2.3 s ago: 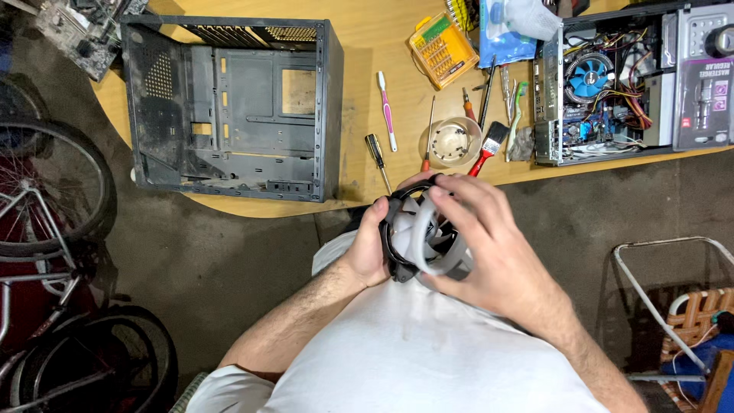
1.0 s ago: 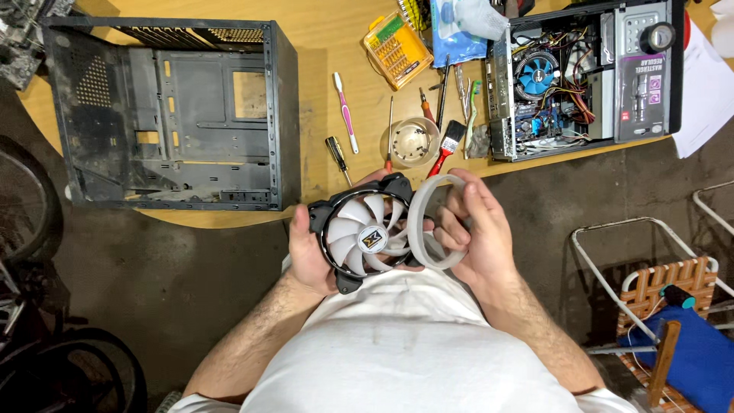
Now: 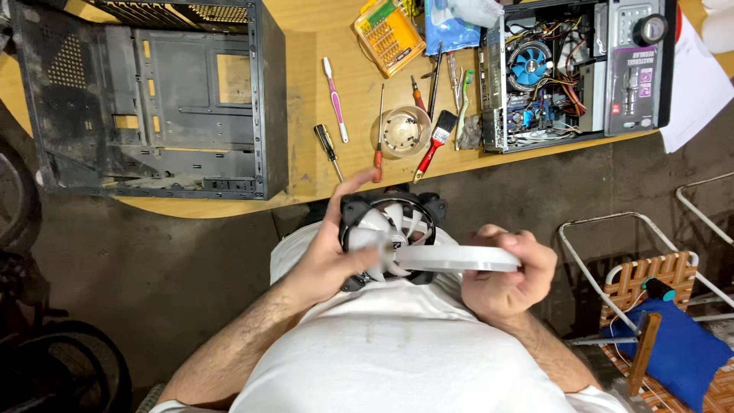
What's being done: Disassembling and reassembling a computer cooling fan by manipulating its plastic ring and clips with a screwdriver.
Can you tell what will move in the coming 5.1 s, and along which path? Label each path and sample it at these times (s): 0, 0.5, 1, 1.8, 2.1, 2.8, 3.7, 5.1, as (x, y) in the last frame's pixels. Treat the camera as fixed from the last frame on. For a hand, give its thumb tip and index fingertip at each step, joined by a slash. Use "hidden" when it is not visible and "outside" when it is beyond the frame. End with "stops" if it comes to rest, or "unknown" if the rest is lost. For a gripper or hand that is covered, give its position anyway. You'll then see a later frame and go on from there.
black cooling fan with white blades: (390, 237) (390, 246) (375, 244) (368, 253) (368, 254) (361, 244) (372, 245) (377, 255)
translucent white plastic ring: (456, 259) (443, 274) (418, 240) (414, 248) (408, 242) (401, 239) (402, 242) (422, 239)
left hand: (378, 248)/(365, 166) (389, 269)/(385, 200) (366, 242)/(370, 196) (354, 256)/(360, 204) (355, 242)/(363, 195) (348, 232)/(360, 196) (361, 253)/(368, 195) (367, 258)/(379, 203)
right hand: (525, 279)/(510, 243) (510, 288)/(492, 253) (472, 252)/(447, 186) (466, 259)/(454, 201) (459, 254)/(450, 196) (455, 257)/(444, 193) (447, 254)/(440, 195) (445, 258)/(449, 196)

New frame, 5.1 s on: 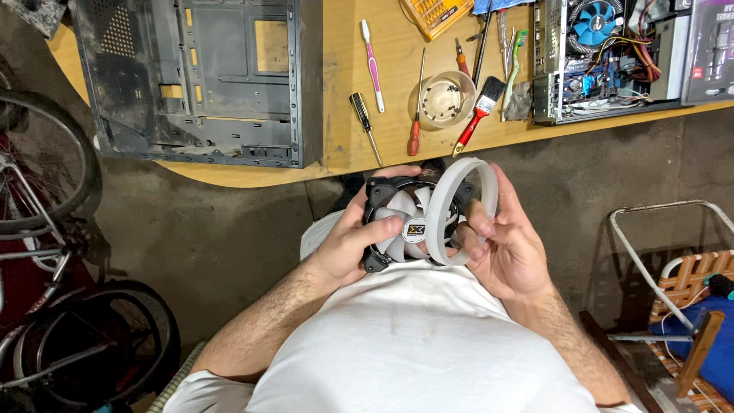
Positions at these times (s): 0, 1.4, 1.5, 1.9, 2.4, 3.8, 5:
black cooling fan with white blades: (413, 224) (419, 214) (420, 214) (423, 198) (414, 195) (420, 180) (402, 187)
translucent white plastic ring: (461, 211) (468, 178) (469, 173) (477, 177) (464, 192) (490, 171) (473, 189)
left hand: (403, 224)/(417, 169) (379, 161)/(405, 171) (381, 165)/(401, 156) (360, 166)/(388, 162) (364, 213)/(364, 168) (390, 241)/(370, 199) (351, 149)/(387, 129)
right hand: (486, 231)/(493, 165) (457, 301)/(487, 201) (457, 297)/(496, 199) (425, 286)/(492, 204) (427, 270)/(477, 242) (447, 214)/(488, 193) (462, 210)/(486, 197)

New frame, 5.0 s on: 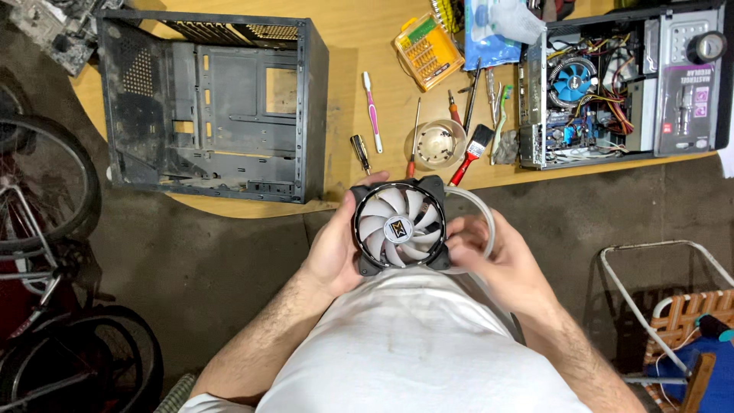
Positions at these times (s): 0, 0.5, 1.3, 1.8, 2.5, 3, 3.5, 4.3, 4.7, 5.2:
black cooling fan with white blades: (399, 226) (394, 221) (397, 225) (397, 223) (392, 206) (401, 197) (404, 205) (417, 228) stops
translucent white plastic ring: (464, 229) (500, 197) (476, 229) (457, 240) (431, 242) (408, 212) (420, 226) (470, 257) (476, 252) (475, 248)
left hand: (353, 191)/(386, 172) (349, 190)/(380, 174) (346, 194)/(382, 175) (351, 195)/(382, 175) (333, 193)/(352, 176) (347, 200)/(366, 161) (352, 196)/(371, 162) (378, 210)/(405, 183) (389, 222)/(417, 190) (387, 220)/(415, 186)
right hand: (454, 249)/(477, 237) (506, 232)/(515, 237) (490, 293)/(487, 190) (430, 290)/(500, 201) (404, 292)/(458, 193) (371, 250)/(445, 172) (397, 275)/(442, 180) (462, 218)/(451, 197) stops

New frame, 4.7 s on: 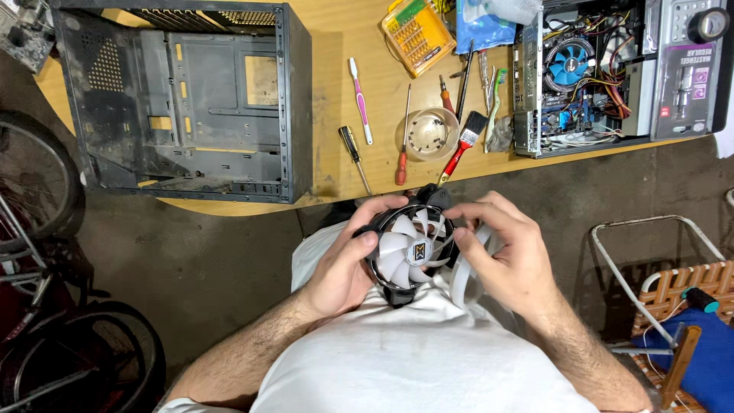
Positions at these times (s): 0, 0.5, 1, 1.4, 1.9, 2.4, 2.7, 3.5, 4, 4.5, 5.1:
black cooling fan with white blades: (412, 245) (410, 241) (406, 231) (389, 232) (346, 213) (310, 224) (310, 216) (383, 183) (392, 183) (389, 180) (387, 206)
translucent white plastic ring: (468, 270) (467, 269) (485, 266) (501, 257) (443, 191) (343, 149) stops
clear screwdriver with red cap: (485, 78) (485, 78) (485, 78) (485, 78) (485, 78) (485, 78) (485, 78) (485, 78) (512, 87) (562, 103) (481, 223)
left hand: (378, 239)/(406, 199) (375, 238)/(404, 196) (348, 214)/(388, 178) (330, 204)/(373, 179) (280, 194)/(316, 173) (247, 200)/(287, 181) (247, 183)/(294, 175) (328, 148)/(373, 153) (334, 141)/(375, 141) (323, 152)/(371, 134) (323, 176)/(375, 159)
right hand: (458, 228)/(448, 211) (453, 232)/(444, 210) (488, 212)/(474, 194) (525, 209)/(480, 222) (458, 178)/(447, 181) (358, 178)/(365, 171) (394, 193)/(398, 194) (444, 173)/(455, 175) (479, 107)/(480, 107) (503, 104)/(506, 107) (436, 202)/(460, 211)

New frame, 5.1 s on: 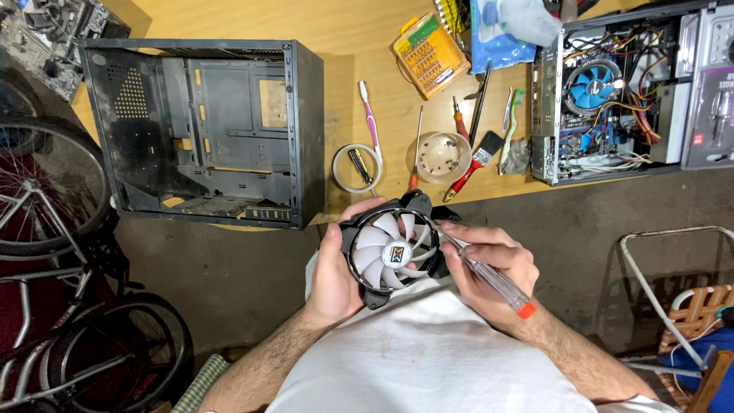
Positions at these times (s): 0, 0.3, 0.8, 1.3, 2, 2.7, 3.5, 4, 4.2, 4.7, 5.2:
black cooling fan with white blades: (395, 250) (393, 262) (389, 277) (386, 286) (393, 289) (394, 294) stops
clear screwdriver with red cap: (489, 273) (480, 288) (478, 299) (474, 312) (488, 319) (494, 326) (476, 336) (477, 342) (477, 349) (473, 356) (491, 365)
left hand: (332, 223)/(385, 200) (331, 236)/(384, 213) (329, 250)/(383, 226) (328, 255)/(381, 233) (333, 255)/(387, 235) (335, 260)/(391, 240) (377, 268)/(389, 254) (380, 259)/(381, 261) (383, 254)/(381, 259) (390, 261)/(386, 265) (388, 255)/(382, 262)
right hand: (445, 246)/(468, 257) (433, 255)/(456, 266) (434, 267)/(461, 273) (431, 278)/(455, 288) (441, 285)/(471, 296) (448, 289)/(475, 300) (423, 297)/(438, 305) (427, 297)/(455, 311) (428, 301)/(456, 316) (423, 295)/(438, 314) (436, 306)/(451, 325)

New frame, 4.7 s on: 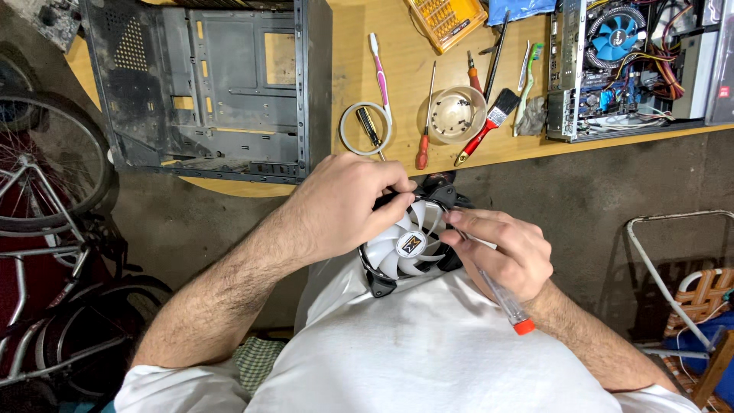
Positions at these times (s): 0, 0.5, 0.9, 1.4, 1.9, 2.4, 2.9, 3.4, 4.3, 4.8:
clear screwdriver with red cap: (497, 289) (517, 296) (501, 282) (509, 276) (508, 277) (511, 273) (508, 273) (510, 273) (525, 245) (528, 241)
left hand: (407, 192)/(402, 198) (405, 188)/(398, 197) (414, 192)/(407, 198) (412, 195)/(405, 201) (410, 192)/(403, 196) (409, 194)/(404, 196) (409, 193)/(405, 197) (408, 196)/(404, 200) (400, 188)/(400, 197) (394, 183)/(397, 191)
right hand: (443, 229)/(459, 247) (457, 239)/(473, 258) (446, 224)/(465, 239) (458, 229)/(477, 242) (456, 231)/(487, 245) (455, 230)/(489, 243) (455, 228)/(486, 243) (453, 230)/(486, 243) (463, 214)/(498, 221) (464, 213)/(498, 219)

